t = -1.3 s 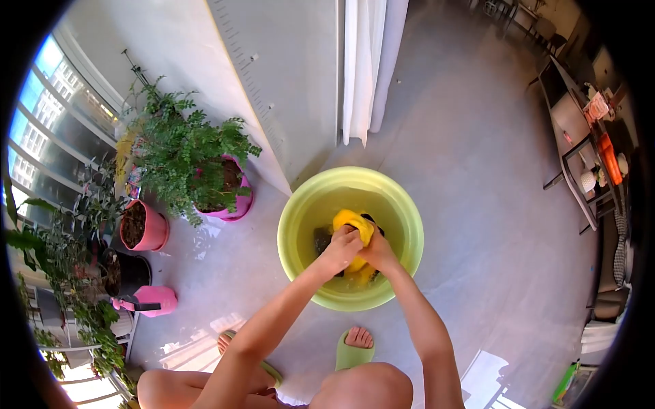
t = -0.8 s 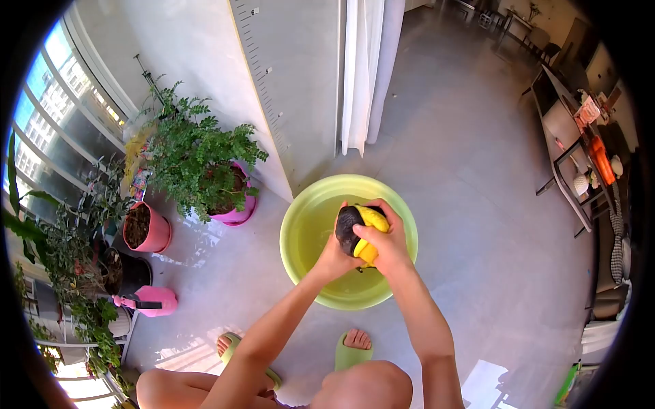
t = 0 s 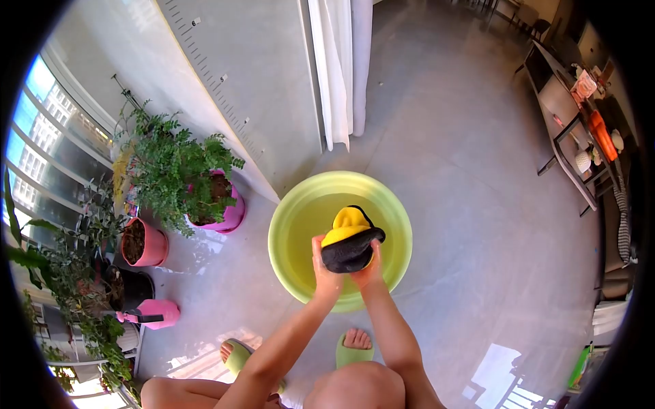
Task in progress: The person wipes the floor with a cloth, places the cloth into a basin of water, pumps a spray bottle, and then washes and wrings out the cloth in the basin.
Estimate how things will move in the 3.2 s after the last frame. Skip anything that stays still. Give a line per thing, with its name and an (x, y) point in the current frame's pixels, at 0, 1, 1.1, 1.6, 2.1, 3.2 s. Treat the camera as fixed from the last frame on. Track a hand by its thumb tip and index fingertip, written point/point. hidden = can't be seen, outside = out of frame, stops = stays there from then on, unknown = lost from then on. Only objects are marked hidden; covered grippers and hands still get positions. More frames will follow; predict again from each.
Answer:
yellow and black cloth: (350, 241) (335, 244) (331, 248) (338, 252) (344, 259) (352, 242)
left hand: (341, 242)/(331, 235) (311, 216)/(342, 220) (318, 214)/(338, 222) (357, 231)/(353, 240) (360, 253)/(354, 254) (334, 230)/(343, 212)
right hand: (372, 235)/(355, 226) (338, 246)/(344, 224) (331, 252)/(336, 233) (323, 271)/(321, 266) (325, 281)/(320, 274) (372, 218)/(367, 213)

